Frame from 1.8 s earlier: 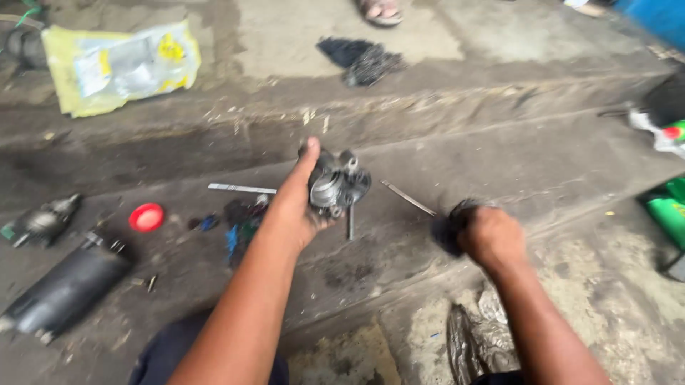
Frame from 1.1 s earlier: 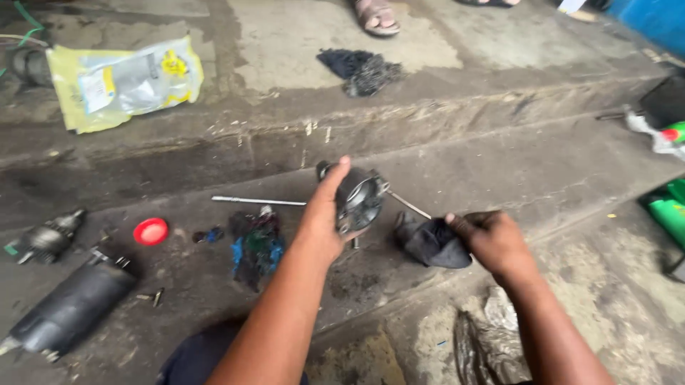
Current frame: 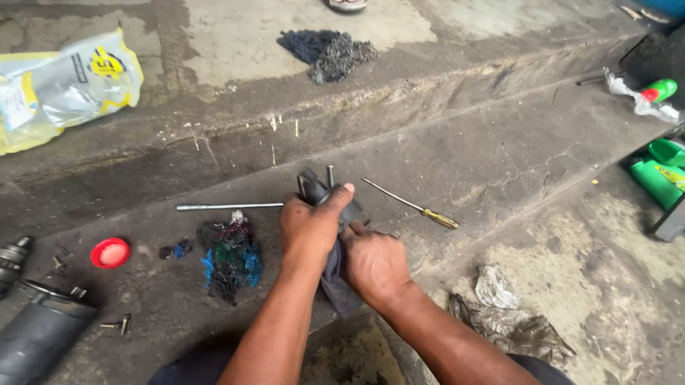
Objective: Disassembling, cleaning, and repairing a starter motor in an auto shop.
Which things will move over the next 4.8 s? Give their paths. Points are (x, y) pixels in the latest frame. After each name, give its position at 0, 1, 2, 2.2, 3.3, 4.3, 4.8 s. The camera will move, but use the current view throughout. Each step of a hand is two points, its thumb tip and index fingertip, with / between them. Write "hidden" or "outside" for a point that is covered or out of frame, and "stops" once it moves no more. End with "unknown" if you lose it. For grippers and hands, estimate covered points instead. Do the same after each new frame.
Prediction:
metal starter motor end housing: (326, 199) (336, 205) (345, 189) (314, 184) (319, 182) (301, 192) (310, 187)
dark grey wiping cloth: (337, 273) (359, 233) (382, 190) (352, 246) (348, 232) (332, 248) (307, 264)
left hand: (350, 186)/(323, 200) (350, 183)/(351, 190) (371, 189)/(334, 182) (333, 169)/(309, 168) (335, 182)/(319, 167) (317, 170)/(312, 173) (322, 184)/(316, 175)
right hand: (353, 251)/(346, 240) (367, 215)/(357, 186) (359, 202)/(359, 190) (359, 224)/(367, 199) (319, 259)/(316, 232) (361, 222)/(344, 200) (314, 252)/(313, 230)

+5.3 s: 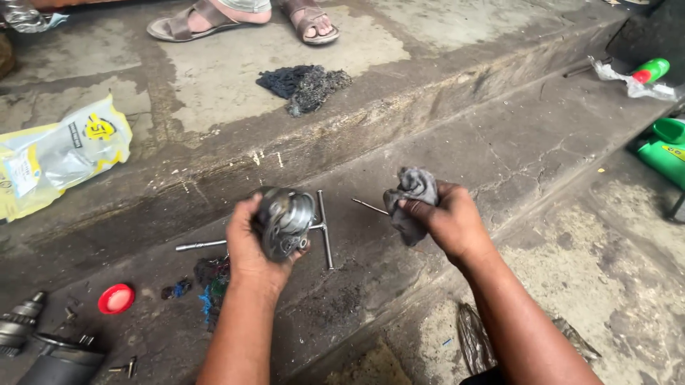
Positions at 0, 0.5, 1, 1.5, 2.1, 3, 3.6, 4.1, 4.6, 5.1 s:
metal starter motor end housing: (285, 221) (291, 219) (294, 212) (304, 230) (302, 234) (278, 223) (296, 222) (306, 216) (296, 232) (290, 211)
dark grey wiping cloth: (411, 203) (360, 264) (301, 250) (317, 293) (349, 272) (395, 243) (410, 239) (337, 250) (378, 271) (355, 253)
left hand: (261, 195)/(279, 195) (269, 205)/(286, 199) (276, 203)/(297, 201) (294, 213)/(295, 206) (308, 211)/(298, 217) (237, 192)/(267, 193) (262, 192)/(280, 195) (265, 191)/(296, 201) (281, 199)/(289, 208) (250, 189)/(303, 200)
right hand: (403, 208)/(406, 203) (372, 252)/(365, 242) (304, 285)/(298, 238) (320, 279)/(322, 261) (319, 288)/(314, 274) (408, 205)/(405, 200) (409, 232)/(421, 192) (326, 282)/(307, 240) (326, 284)/(290, 241) (303, 291)/(285, 228)

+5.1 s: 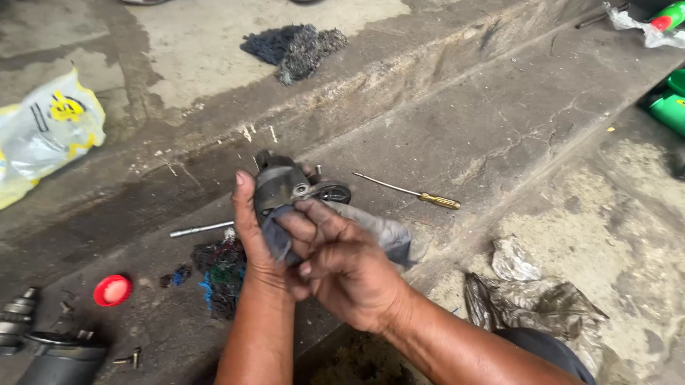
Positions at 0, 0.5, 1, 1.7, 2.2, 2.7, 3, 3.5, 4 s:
metal starter motor end housing: (287, 188) (304, 202) (311, 196) (306, 196) (301, 205) (298, 197) (302, 197) (295, 206) (296, 205)
dark grey wiping cloth: (359, 230) (349, 227) (404, 229) (365, 229) (366, 234) (358, 207) (379, 238) (363, 224) (454, 187)
left hand: (240, 165)/(301, 175) (287, 172)/(293, 189) (284, 167)/(302, 177) (305, 175)/(303, 181) (281, 171)/(288, 184) (308, 182)/(289, 186) (318, 187)/(291, 186) (268, 176)/(285, 180) (269, 167)/(284, 174)
right hand: (305, 273)/(282, 206) (328, 245)/(308, 223) (405, 187)/(413, 185) (337, 259)/(316, 217) (354, 227)/(354, 231) (343, 235)/(329, 207) (331, 267)/(321, 216) (395, 200)/(396, 206) (524, 127)/(488, 116)

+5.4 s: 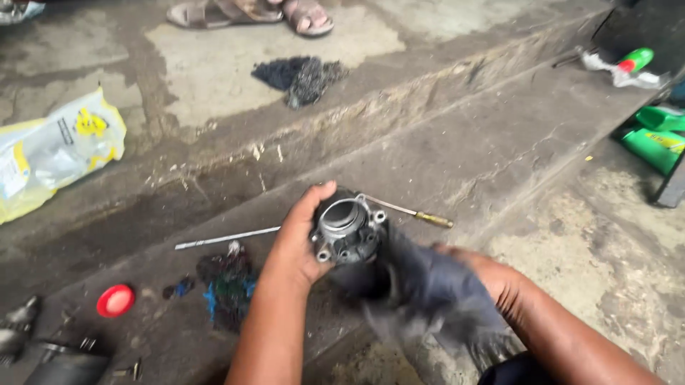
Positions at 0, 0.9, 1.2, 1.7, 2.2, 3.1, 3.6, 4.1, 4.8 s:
metal starter motor end housing: (348, 228) (356, 223) (340, 226) (356, 243) (324, 203) (348, 219) (361, 228) (346, 235) (324, 226)
dark grey wiping cloth: (428, 289) (367, 265) (370, 253) (342, 306) (415, 254) (412, 261) (383, 255) (356, 292) (396, 260)
left hand: (332, 186)/(349, 197) (355, 227)/(383, 213) (361, 219)/(349, 212) (366, 230)/(361, 233) (292, 188)/(324, 194) (327, 191)/(335, 202) (372, 217)/(329, 208) (361, 218)/(334, 213) (308, 199)/(313, 201)
right hand: (440, 288)/(413, 274) (357, 289)/(354, 262) (354, 275)/(349, 248) (353, 293)/(346, 274) (420, 261)/(405, 233) (404, 289)/(391, 237) (369, 281)/(374, 278) (359, 298)/(361, 283) (390, 289)/(395, 280)

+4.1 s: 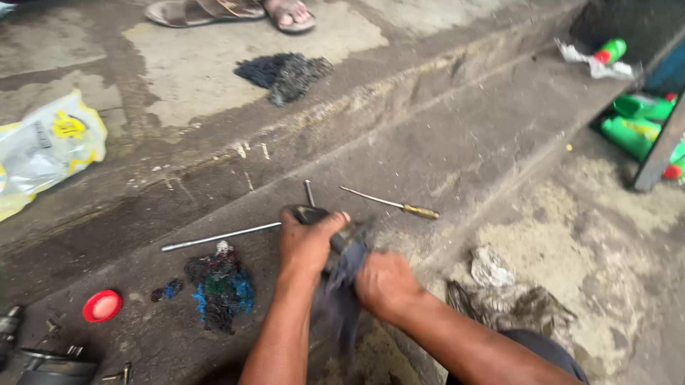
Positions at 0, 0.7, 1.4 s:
metal starter motor end housing: (326, 230) (304, 223) (305, 225)
dark grey wiping cloth: (340, 287) (379, 252) (341, 256)
left hand: (341, 212)/(314, 208) (286, 196)/(291, 198) (296, 202)/(278, 202)
right hand: (343, 292)/(346, 277) (373, 281)/(379, 272) (323, 305)/(329, 291)

